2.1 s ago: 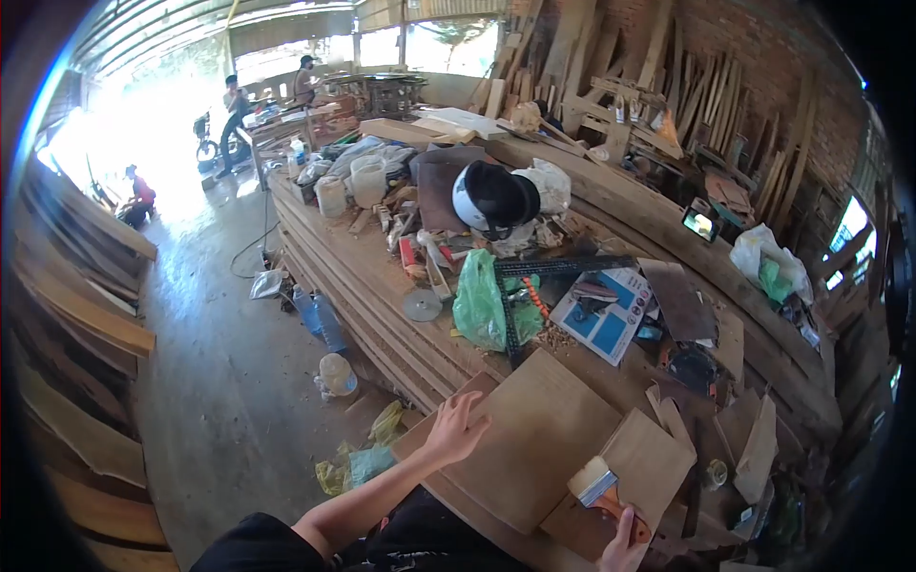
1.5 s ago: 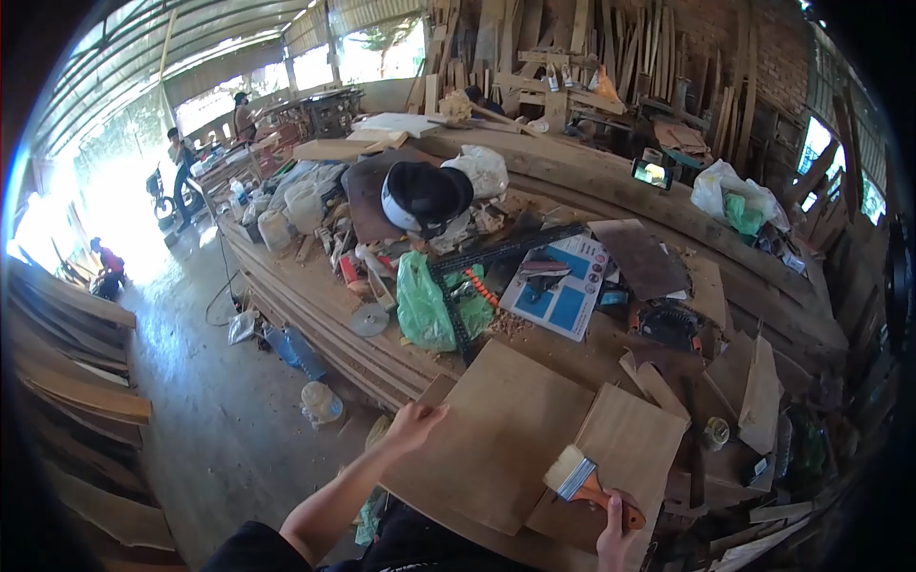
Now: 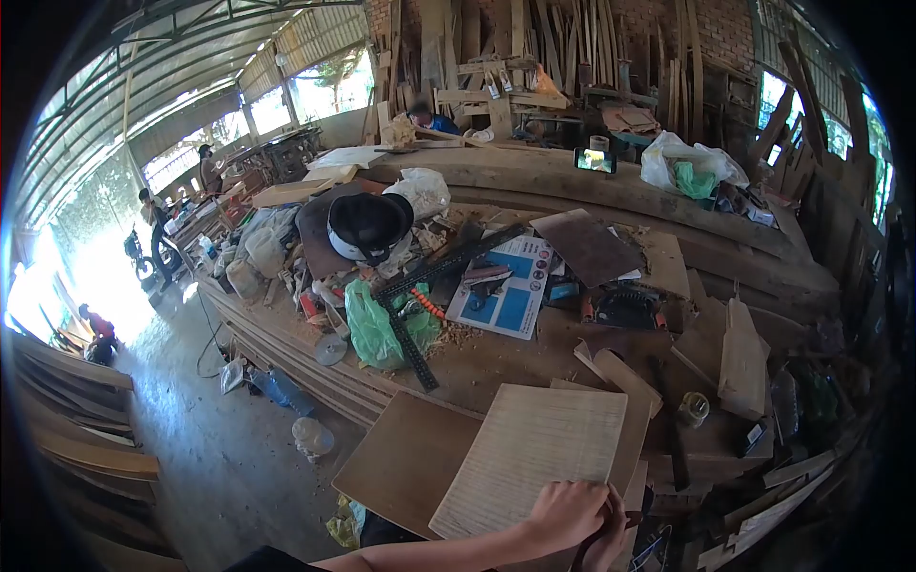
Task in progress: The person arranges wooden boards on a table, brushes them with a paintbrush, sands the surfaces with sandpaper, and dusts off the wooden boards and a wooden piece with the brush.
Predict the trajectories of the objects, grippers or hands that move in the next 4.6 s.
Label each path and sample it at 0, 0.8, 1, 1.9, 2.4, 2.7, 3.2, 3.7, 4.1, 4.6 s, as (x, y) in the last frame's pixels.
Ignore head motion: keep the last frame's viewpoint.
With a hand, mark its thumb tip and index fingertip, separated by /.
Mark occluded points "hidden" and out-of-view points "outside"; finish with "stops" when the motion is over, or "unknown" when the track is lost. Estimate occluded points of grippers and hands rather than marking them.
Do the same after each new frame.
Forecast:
paintbrush with orange handle: hidden (556, 531) (558, 531) (537, 515) (502, 389) (446, 396) (496, 407) (398, 370) (492, 455) (494, 485)
wide wooden board: (532, 465) (476, 430) (468, 430) (456, 433) (458, 439) (459, 436) (459, 436) (456, 452) stops
left hand: (595, 513)/(591, 505) (544, 456)/(539, 449) (533, 453)/(533, 446) (410, 425)/(393, 414) (419, 443)/(399, 429) (455, 451)/(426, 397) (506, 423)/(506, 396) (406, 370)/(405, 362) (502, 459)/(505, 458) (493, 506)/(515, 476)
right hand: (620, 504)/(607, 489) (610, 515)/(597, 522) (607, 513)/(591, 507) (572, 489)/(561, 501) (495, 388)/(505, 384) (452, 405)/(458, 396) (486, 417)/(500, 378) (532, 359)/(527, 364) (531, 359)/(525, 371) (526, 361)/(522, 370)

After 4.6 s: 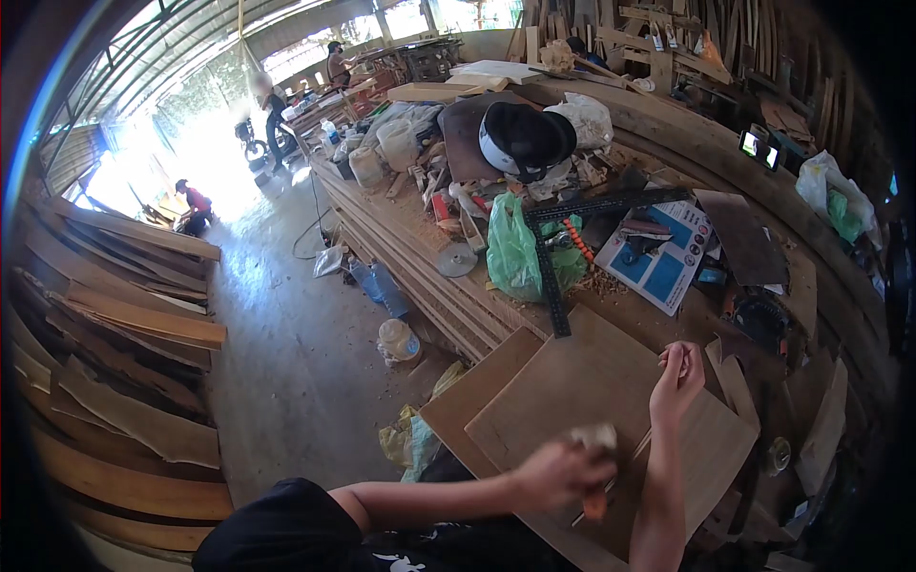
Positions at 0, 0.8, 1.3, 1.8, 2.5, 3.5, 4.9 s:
paintbrush with orange handle: (594, 466) (587, 495) (544, 410) (508, 385) (526, 397) (540, 421) (521, 400)
left hand: (581, 488)/(619, 464) (576, 509)/(608, 491) (550, 442)/(570, 423) (519, 392)/(523, 384) (535, 415)/(539, 414) (544, 428)/(549, 421) (533, 407)/(532, 394)
right hand: (678, 344)/(668, 351) (673, 346)/(663, 352) (672, 344)/(662, 352) (669, 344)/(660, 351) (666, 345)/(658, 349) (663, 346)/(654, 353) (654, 344)/(653, 355)

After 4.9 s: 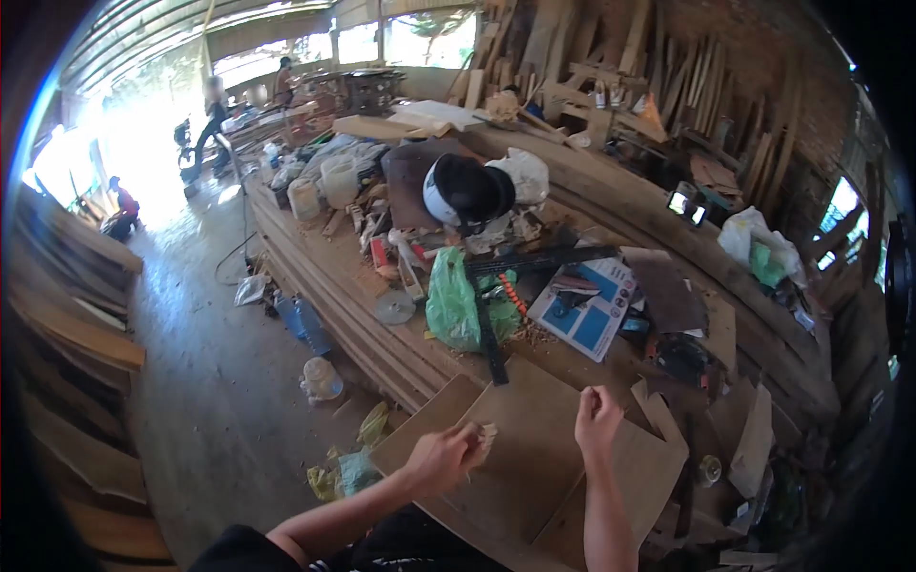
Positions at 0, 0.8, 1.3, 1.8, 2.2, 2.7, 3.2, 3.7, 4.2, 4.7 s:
paintbrush with orange handle: (469, 443) (597, 528) (592, 519) (657, 525) (610, 486) (641, 448) (708, 459) (597, 459) (622, 490) (651, 507)
left hand: (482, 449)/(480, 437) (561, 539)/(578, 489) (549, 540)/(569, 499) (560, 540)/(571, 491) (559, 537)/(567, 491) (558, 538)/(579, 503) (558, 539)/(578, 502) (556, 539)/(578, 503) (558, 539)/(576, 502) (538, 570)/(572, 498)
right hand: (587, 388)/(586, 397) (611, 523)/(602, 528) (570, 509)/(574, 515) (676, 515)/(665, 524) (635, 475)/(621, 486) (657, 432)/(645, 449) (712, 443)/(708, 458) (605, 447)/(597, 461) (629, 482)/(621, 491) (665, 494)/(663, 502)

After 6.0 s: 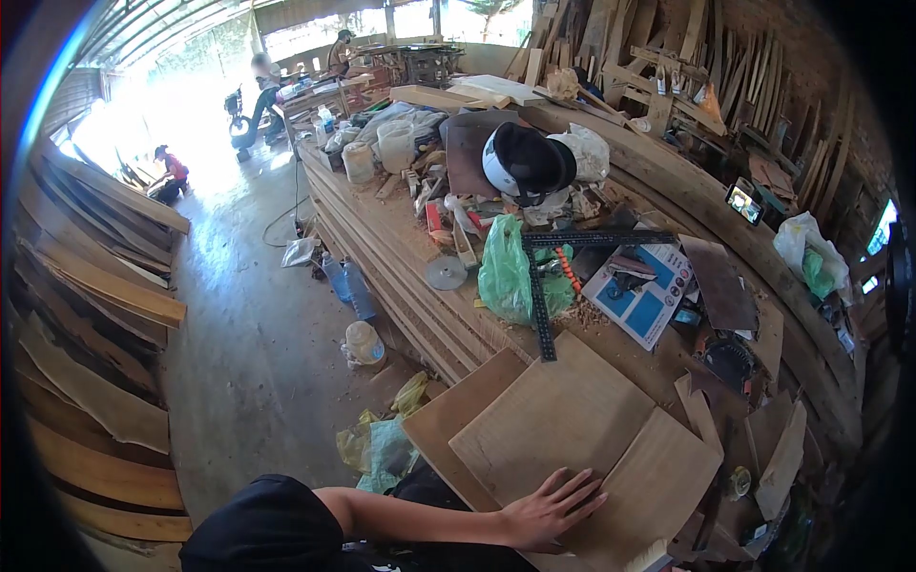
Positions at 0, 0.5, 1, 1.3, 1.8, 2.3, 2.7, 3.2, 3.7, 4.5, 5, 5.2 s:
paintbrush with orange handle: (653, 559) (618, 559) (597, 550) (581, 542) (636, 562) (496, 416) (573, 455) (561, 389) (548, 360) (643, 331) stops
left hand: (566, 546)/(605, 491) (565, 526)/(604, 491) (567, 549)/(604, 491) (563, 549)/(604, 490) (571, 567)/(612, 509) (510, 426)/(505, 421) (592, 473)/(593, 465) (584, 404)/(587, 384) (566, 367)/(549, 364) (592, 433)/(601, 392) (583, 439)/(591, 402) (584, 440)/(592, 401)
right hand: (693, 571)/(675, 571) (654, 568)/(635, 566) (647, 571)/outside (585, 529)/(587, 533) (643, 545)/(636, 557) (608, 460)/(628, 440) (672, 405)/(674, 408) (674, 405)/(674, 407) (674, 405)/(674, 407) (676, 403)/(678, 406) (674, 393)/(694, 373) (680, 391)/(693, 375)

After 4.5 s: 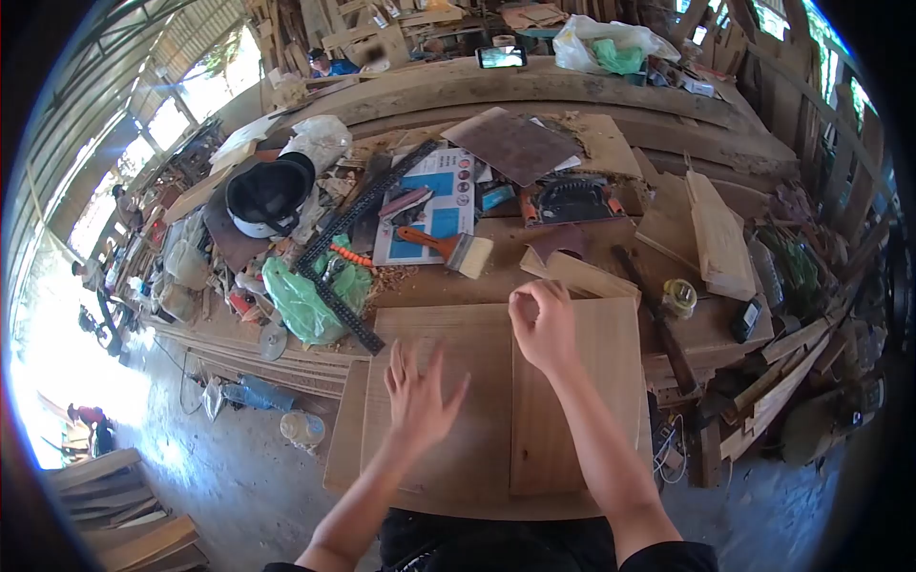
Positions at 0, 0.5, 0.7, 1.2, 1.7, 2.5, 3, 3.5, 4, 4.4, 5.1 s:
narrow wooden board: (581, 392) (581, 392) (581, 392) (581, 392) (581, 392) (581, 392) (570, 381) (567, 371) stops
small dark sandpaper piece: (560, 242) (560, 243) (561, 239) (552, 247) (560, 220) (584, 385) (565, 413) (575, 351) (568, 378) (555, 376) (550, 366)
left hand: (460, 383)/(436, 343) (458, 394)/(434, 359) (459, 395)/(434, 358) (458, 395)/(433, 359) (457, 396)/(433, 360) (451, 396)/(434, 368) (451, 398)/(433, 368) (452, 398)/(434, 368) (451, 397)/(434, 366) (452, 397)/(435, 366) (430, 488)/(184, 361)
right hand: (514, 297)/(518, 298) (530, 275)/(536, 241) (533, 270)/(536, 244) (530, 257)/(538, 244) (570, 223)/(568, 222) (563, 433)/(567, 405) (530, 467)/(554, 408) (535, 398)/(568, 340) (527, 425)/(559, 368) (521, 424)/(546, 367) (516, 415)/(545, 363)

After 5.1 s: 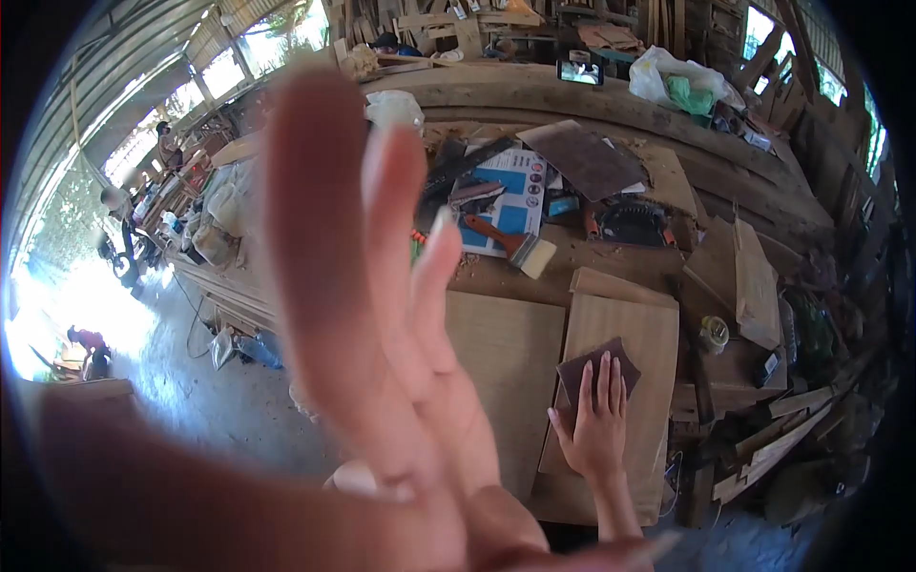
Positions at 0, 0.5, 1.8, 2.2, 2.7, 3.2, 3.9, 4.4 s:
small dark sandpaper piece: (598, 373) (600, 371) (601, 395) (612, 332) (625, 358) (619, 401) (607, 399) (633, 318)
left hand: (573, 450)/(404, 278) (574, 413)/(410, 221) (565, 411)/(546, 361) (553, 431)/(558, 369) (552, 424)/(561, 372) (561, 416)/(565, 371) (597, 449)/(598, 401) (654, 367)/(643, 315)
right hand: (556, 415)/(594, 369) (555, 412)/(593, 365) (570, 431)/(595, 386) (584, 357)/(607, 322) (591, 373)/(627, 343) (593, 423)/(622, 390) (661, 400)/(673, 372) (654, 444)/(662, 430)

